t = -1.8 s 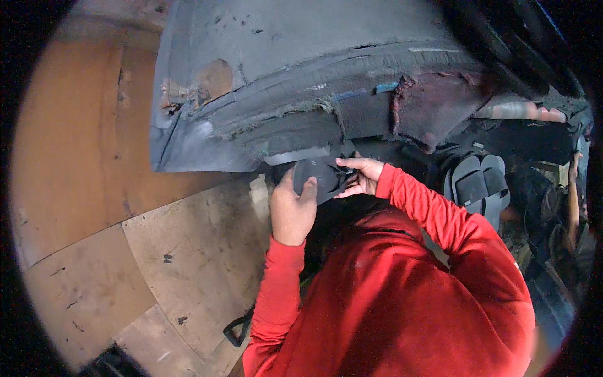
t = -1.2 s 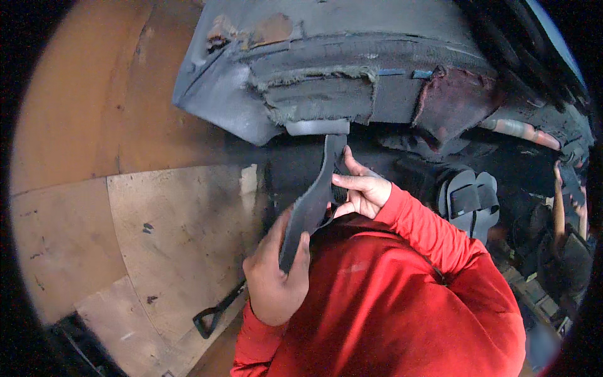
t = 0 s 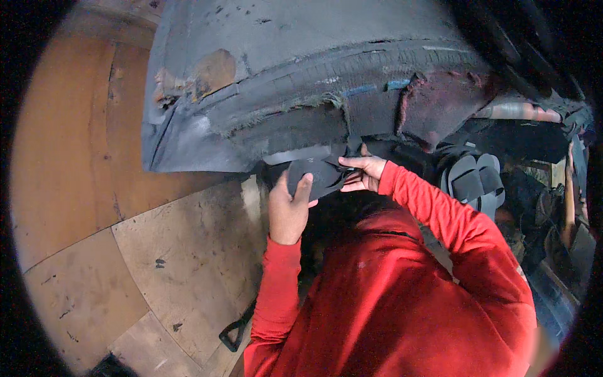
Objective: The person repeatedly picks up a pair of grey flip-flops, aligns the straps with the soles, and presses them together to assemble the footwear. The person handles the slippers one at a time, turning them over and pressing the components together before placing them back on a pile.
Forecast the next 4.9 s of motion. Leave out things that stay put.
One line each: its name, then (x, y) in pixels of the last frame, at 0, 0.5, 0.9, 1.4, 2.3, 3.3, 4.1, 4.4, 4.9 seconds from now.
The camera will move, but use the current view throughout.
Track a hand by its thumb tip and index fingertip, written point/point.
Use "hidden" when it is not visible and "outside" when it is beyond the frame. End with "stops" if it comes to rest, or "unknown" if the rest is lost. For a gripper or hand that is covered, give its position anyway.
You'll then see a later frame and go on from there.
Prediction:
grey flip-flop: (322, 177) (290, 219) (320, 207) (298, 201) (313, 176) (327, 216) (312, 177) (312, 167) (332, 173)
left hand: (308, 174)/(305, 166) (268, 264)/(263, 246) (326, 258)/(311, 239) (309, 189)/(295, 168) (314, 189)/(292, 166) (322, 200)/(308, 161) (310, 178)/(299, 160) (315, 161)/(308, 161) (299, 212)/(291, 190)
right hand: (339, 159)/(347, 151) (311, 202)/(337, 155) (336, 204)/(318, 162) (309, 233)/(300, 161) (320, 210)/(305, 182) (328, 217)/(316, 152) (326, 217)/(308, 179) (315, 218)/(301, 180) (326, 211)/(296, 205)

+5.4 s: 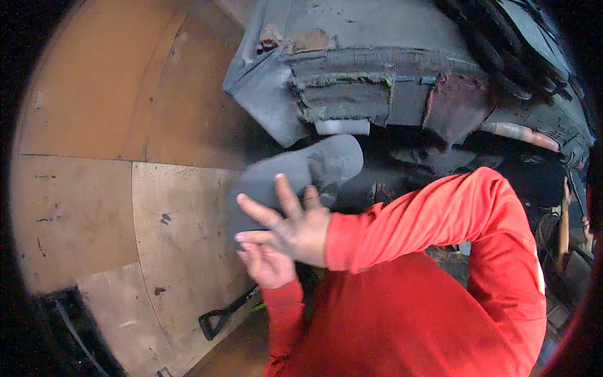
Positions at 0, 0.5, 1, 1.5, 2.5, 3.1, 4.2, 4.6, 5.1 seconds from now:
grey flip-flop: (297, 179) (381, 188) (313, 190) (350, 194) (309, 189) (357, 195) (365, 211) (356, 192) (335, 156)
left hand: (258, 231)/(241, 218) (310, 180)/(322, 169) (290, 235)/(267, 214) (323, 188)/(334, 182) (297, 227)/(280, 205) (350, 150)/(350, 149) (289, 205)/(310, 187) (333, 173)/(335, 170) (347, 151)/(334, 144)
right hand: (267, 242)/(237, 233) (386, 217)/(389, 191) (355, 159)/(340, 154) (361, 160)/(350, 159) (353, 151)/(338, 149) (362, 157)/(353, 153) (414, 180)/(378, 193) (370, 228)/(372, 186) (334, 205)/(334, 171)

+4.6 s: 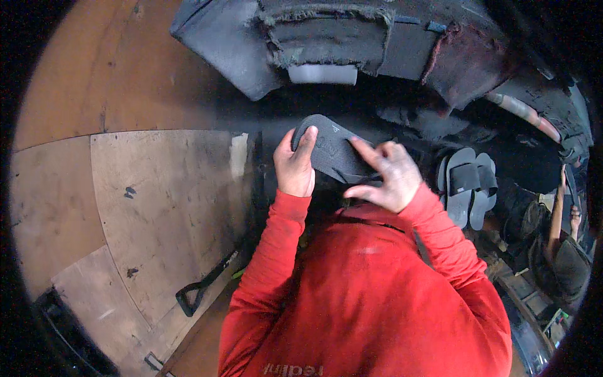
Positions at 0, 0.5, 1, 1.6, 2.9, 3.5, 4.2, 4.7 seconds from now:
grey flip-flop: (337, 154) (311, 113) (333, 114) (340, 127) (301, 153) outside stops
grey flip-flop: hidden hidden hidden hidden hidden hidden (361, 111) (333, 119)
left hand: (311, 129)/(314, 126) (328, 104)/(312, 97) (332, 108)/(321, 99) (336, 103)/(330, 100) (283, 261)/(246, 243) (378, 33)/(407, 24) (174, 136)/(227, 94) (328, 130)/(316, 110)
right hand: (353, 195)/(357, 147) (312, 167)/(312, 128) (335, 146)/(333, 106) (345, 161)/(340, 113) (317, 231)/(273, 232) unknown

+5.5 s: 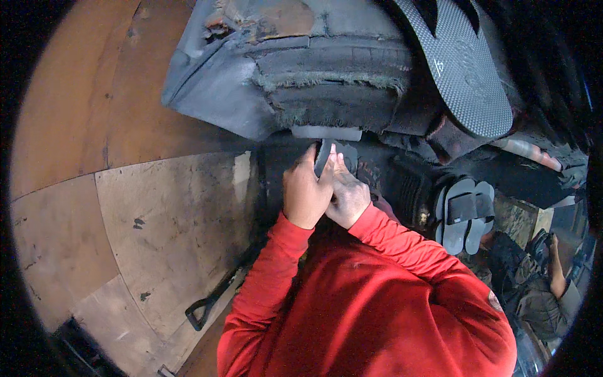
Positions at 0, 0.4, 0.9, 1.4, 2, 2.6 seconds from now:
grey flip-flop: (334, 156) (335, 152) (317, 176) (317, 163) (314, 168) (313, 175)
left hand: (332, 157)/(321, 146) (331, 158)/(323, 148) (315, 204)/(297, 184) (324, 168)/(308, 146) (322, 188)/(301, 161) (311, 202)/(297, 171)
right hand: (319, 195)/(323, 158) (328, 189)/(323, 155) (333, 188)/(345, 148) (331, 149)/(327, 137) (331, 149)/(326, 136) (333, 154)/(324, 137)

